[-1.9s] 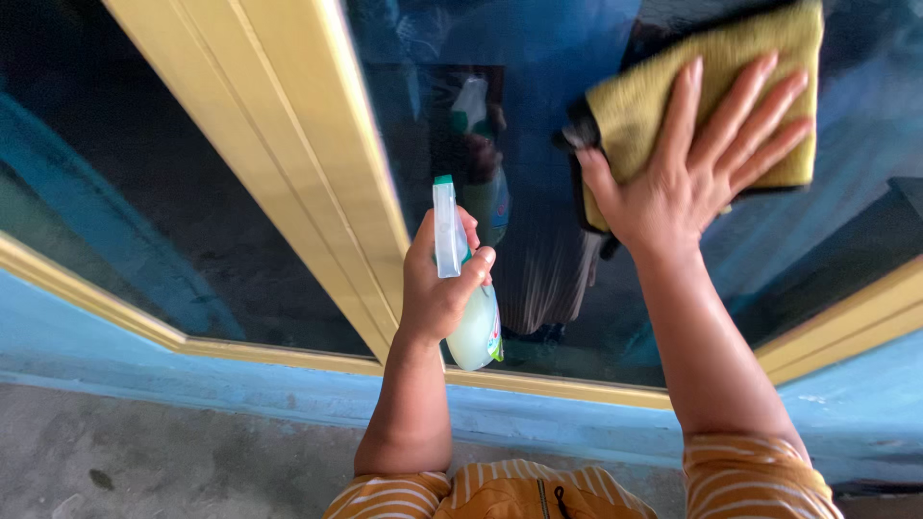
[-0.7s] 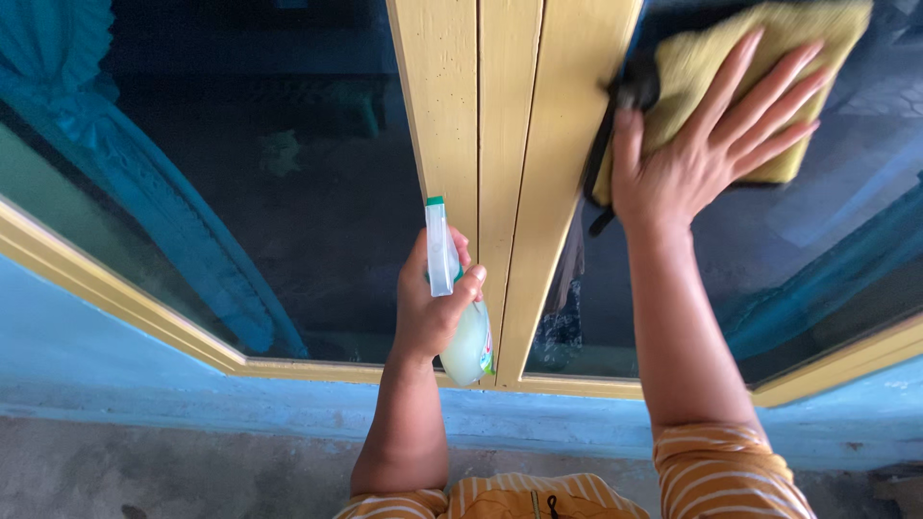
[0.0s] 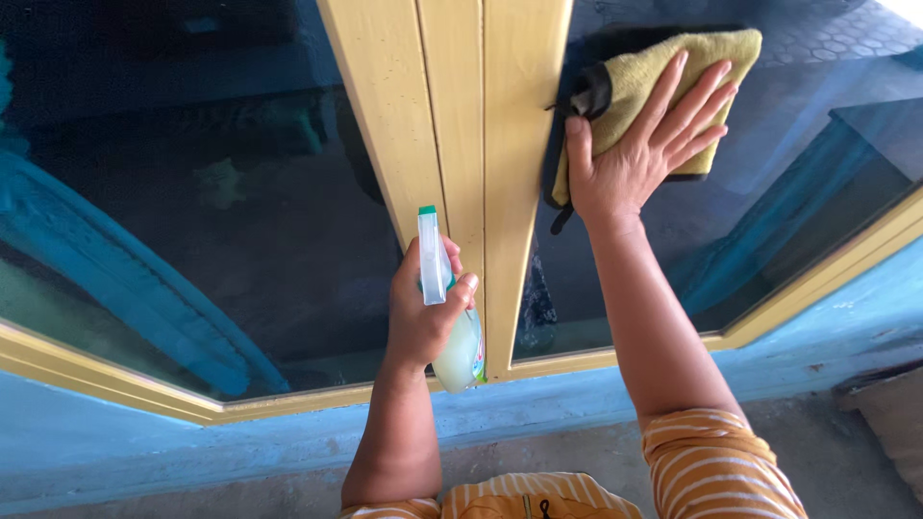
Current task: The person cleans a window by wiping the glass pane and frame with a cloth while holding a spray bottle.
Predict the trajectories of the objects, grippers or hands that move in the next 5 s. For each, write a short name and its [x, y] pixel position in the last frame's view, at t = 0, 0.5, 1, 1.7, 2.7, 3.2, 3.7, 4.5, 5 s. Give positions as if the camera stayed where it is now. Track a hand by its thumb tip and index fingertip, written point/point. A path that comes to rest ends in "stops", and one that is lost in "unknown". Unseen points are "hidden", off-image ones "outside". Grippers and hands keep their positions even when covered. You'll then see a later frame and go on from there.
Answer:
spray bottle with green nozzle: [448, 308] [448, 307] [460, 306] [443, 319] [376, 368] [370, 367] [374, 360] stops
yellow cloth with black trim: [652, 112] [765, 96] [842, 49] [659, 61] [542, 59] [505, 60] [497, 81] [599, 100] [599, 91]
left hand: [473, 282]/[458, 256] [472, 281]/[458, 254] [485, 280]/[469, 252] [466, 288]/[447, 262] [398, 328]/[379, 308] [390, 332]/[370, 309] [395, 325]/[375, 303] stops
right hand: [591, 117]/[694, 69] [716, 89]/[821, 64] [807, 19]/outside [577, 70]/[681, 4] [453, 41]/outside [391, 62]/outside [383, 98]/[423, 26] [537, 97]/[617, 34] [537, 50]/[638, 6]

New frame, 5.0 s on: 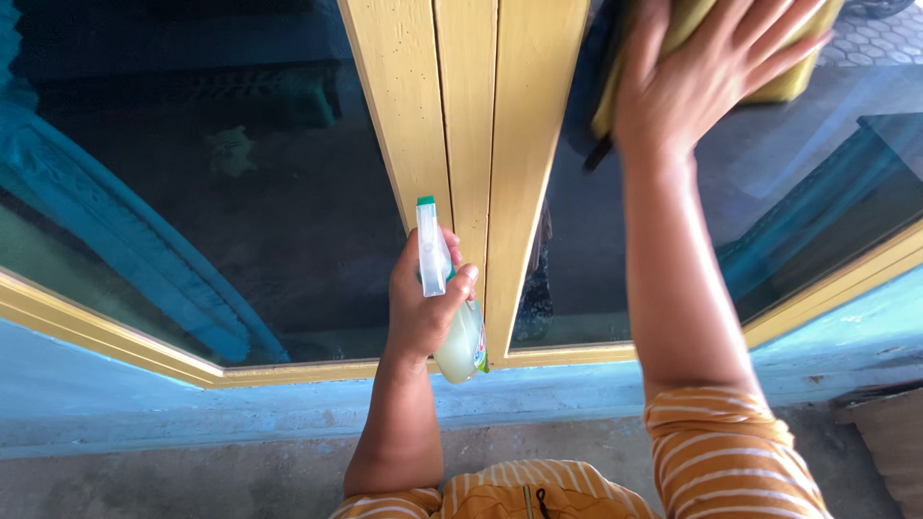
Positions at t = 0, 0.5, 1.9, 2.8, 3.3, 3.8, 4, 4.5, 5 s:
spray bottle with green nozzle: [450, 300] [450, 295] [500, 268] [502, 271] [495, 274] [484, 281] stops
yellow cloth with black trim: [718, 36] [742, 20] [748, 50] [794, 48] [781, 5] [796, 7] [684, 73] [684, 32] [708, 23]
left hand: [472, 272]/[458, 244] [472, 268]/[457, 240] [525, 244]/[513, 216] [525, 246]/[510, 217] [515, 251]/[499, 221] [507, 254]/[490, 226] [503, 254]/[487, 225] stops
right hand: outside outside [653, 64]/outside [718, 48]/outside outside outside [611, 80]/[706, 11] [602, 25]/outside outside

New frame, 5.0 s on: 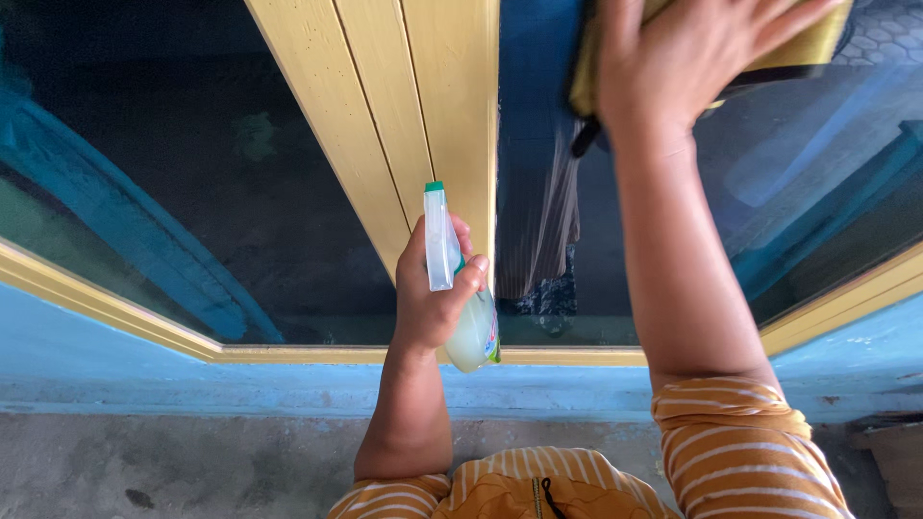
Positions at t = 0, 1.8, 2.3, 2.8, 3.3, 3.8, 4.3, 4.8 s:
spray bottle with green nozzle: [460, 288] [521, 284] [518, 277] [523, 280] [552, 268] [544, 270] [533, 276] [507, 277]
yellow cloth with black trim: [704, 26] outside outside outside [914, 43] [892, 51] [822, 59] [750, 58]
left hand: [480, 264]/[466, 233] [543, 262]/[534, 228] [544, 257]/[533, 223] [552, 256]/[542, 225] [587, 249]/[578, 219] [580, 250]/[567, 218] [566, 253]/[552, 225] [539, 253]/[524, 224]
right hand: outside outside outside outside [849, 16]/outside [834, 18]/outside [768, 35]/outside [675, 37]/outside

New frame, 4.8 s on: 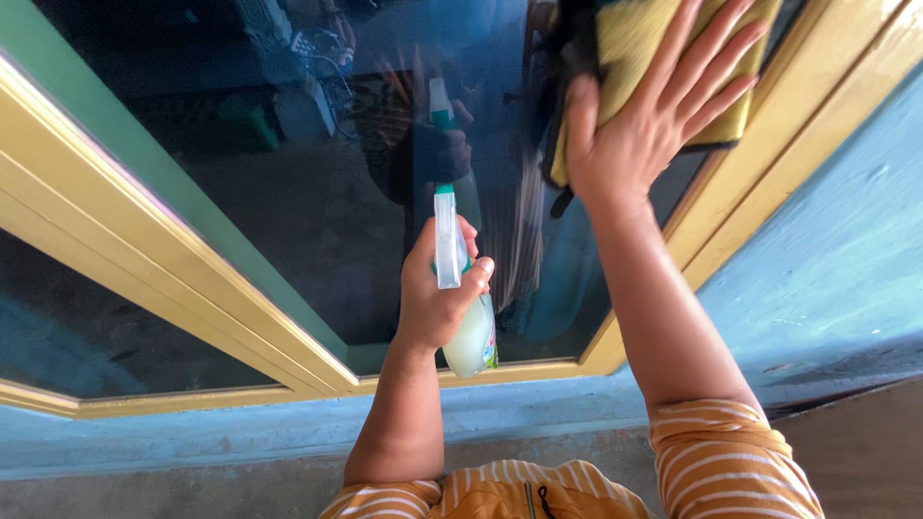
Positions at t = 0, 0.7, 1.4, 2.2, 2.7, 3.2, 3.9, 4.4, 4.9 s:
spray bottle with green nozzle: [461, 291] [458, 296] [458, 304] [442, 305] [441, 303] [453, 298] [458, 291] [454, 289] [452, 286]
yellow cloth with black trim: [663, 79] [694, 54] [668, 48] [638, 41] [602, 62] [688, 82] [700, 77] [731, 122] [776, 117]
left hand: [490, 266]/[475, 238] [483, 269]/[465, 243] [480, 271]/[459, 246] [469, 275]/[450, 251] [464, 272]/[443, 246] [477, 267]/[460, 237] [481, 265]/[464, 234] stops
right hand: [599, 61]/outside [608, 32]/outside unknown

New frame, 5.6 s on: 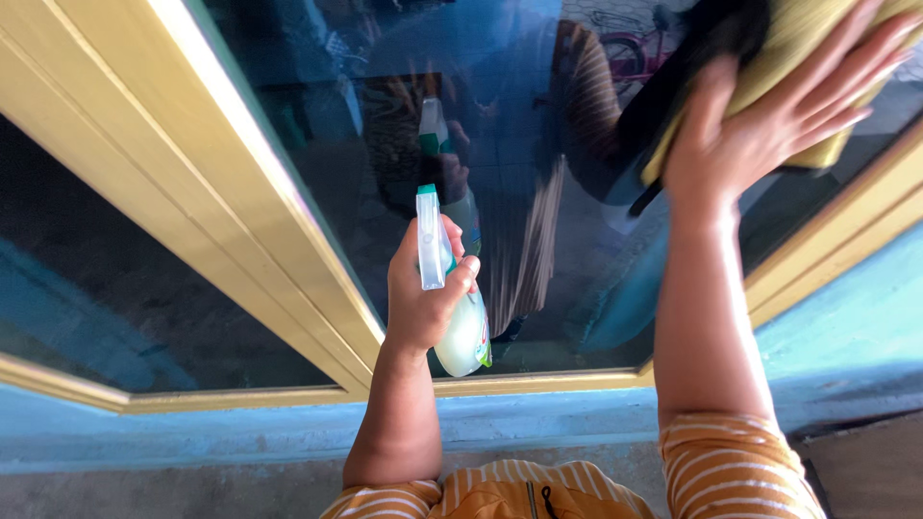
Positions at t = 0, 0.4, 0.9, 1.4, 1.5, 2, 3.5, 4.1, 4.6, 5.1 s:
spray bottle with green nozzle: [451, 291] [431, 299] [392, 315] [312, 354] [287, 360] [199, 380] [82, 350] [55, 354] [3, 362] outside
yellow cloth with black trim: [790, 84] [658, 93] [584, 66] [475, 77] [447, 110] [403, 91] [323, 55] [197, 58] [162, 90] [221, 138]
left hand: [475, 265]/[460, 237] [451, 271]/[432, 244] [414, 284]/[394, 257] [336, 316]/[314, 295] [313, 322]/[290, 300] [223, 343]/[203, 322] [114, 315]/[82, 291] [84, 321]/[58, 293] [35, 330]/[16, 298] [19, 340]/[14, 306]
right hand: [725, 67]/[857, 19] [580, 98]/[696, 28] [509, 71]/[603, 0] [384, 69]/outside [364, 122]/[439, 47] [315, 72]/[395, 4] [301, 96]/[359, 3] [127, 97]/outside [35, 85]/outside [128, 124]/[230, 52]

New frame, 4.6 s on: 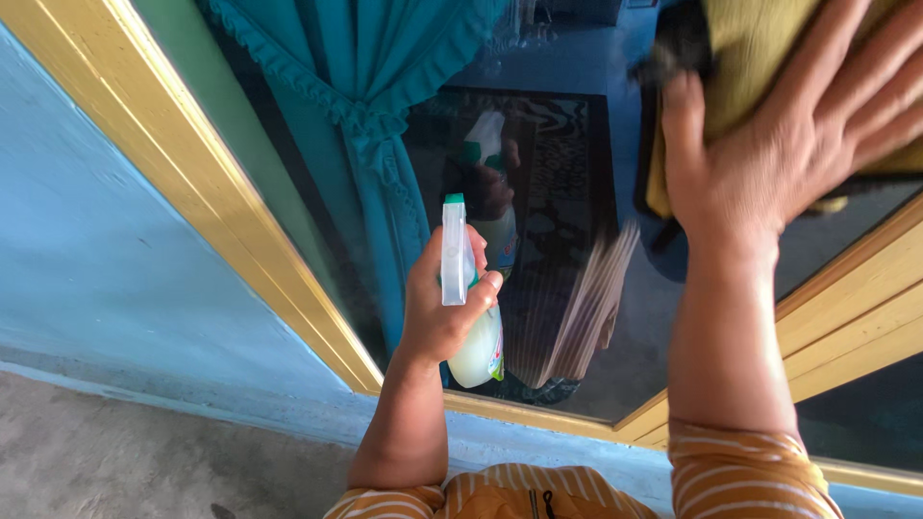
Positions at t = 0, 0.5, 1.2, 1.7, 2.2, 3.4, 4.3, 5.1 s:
spray bottle with green nozzle: [467, 303] [440, 304] [426, 311] [431, 311] [527, 246] [706, 239] [590, 186] [696, 309]
yellow cloth with black trim: [793, 89] [771, 137] [727, 103] [717, 111] [598, 111] [513, 95] [435, 135] [472, 45]
left hand: [495, 281]/[482, 251] [469, 287]/[460, 257] [456, 292]/[449, 264] [459, 296]/[451, 266] [563, 235]/[546, 184] [580, 106]/[526, 44] [509, 156]/[454, 111] outside
right hand: [671, 77]/outside [659, 116]/[810, 60] [652, 52]/[781, 22] [636, 76]/[757, 43] [608, 164]/[584, 111] [698, 215]/[713, 157] [571, 176]/[555, 126] [693, 292]/[701, 238]

